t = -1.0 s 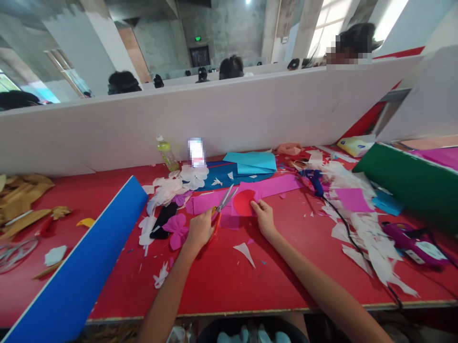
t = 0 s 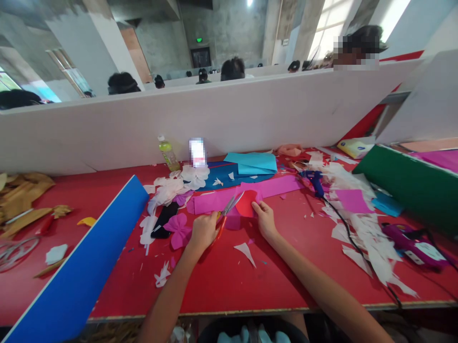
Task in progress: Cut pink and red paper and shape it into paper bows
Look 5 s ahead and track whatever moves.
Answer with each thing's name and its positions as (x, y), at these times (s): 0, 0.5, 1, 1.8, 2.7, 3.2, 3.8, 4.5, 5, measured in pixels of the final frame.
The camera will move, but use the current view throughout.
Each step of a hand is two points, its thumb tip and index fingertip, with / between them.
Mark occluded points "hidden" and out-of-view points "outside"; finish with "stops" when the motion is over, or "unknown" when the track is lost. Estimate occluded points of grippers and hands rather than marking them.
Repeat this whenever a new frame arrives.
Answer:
yellow and orange handled scissors: (223, 215) (223, 216) (223, 215) (223, 215) (223, 215) (223, 216) (218, 207) (210, 212) (208, 213)
rounded red paper piece: (246, 203) (246, 204) (246, 203) (243, 206) (243, 206) (243, 205) (244, 205) (237, 216) (236, 219)
left hand: (216, 224)/(216, 217) (217, 223)/(216, 219) (217, 224)/(217, 217) (218, 222)/(218, 215) (217, 224)/(218, 219) (218, 224)/(218, 219) (212, 219)/(215, 209) (215, 214)/(216, 208) (231, 219)/(230, 222)
right hand: (253, 203)/(255, 210) (254, 203)/(253, 208) (253, 202)/(257, 210) (251, 204)/(258, 213) (251, 204)/(258, 213) (251, 204)/(259, 212) (251, 204)/(258, 211) (245, 210)/(254, 217) (241, 214)/(249, 220)

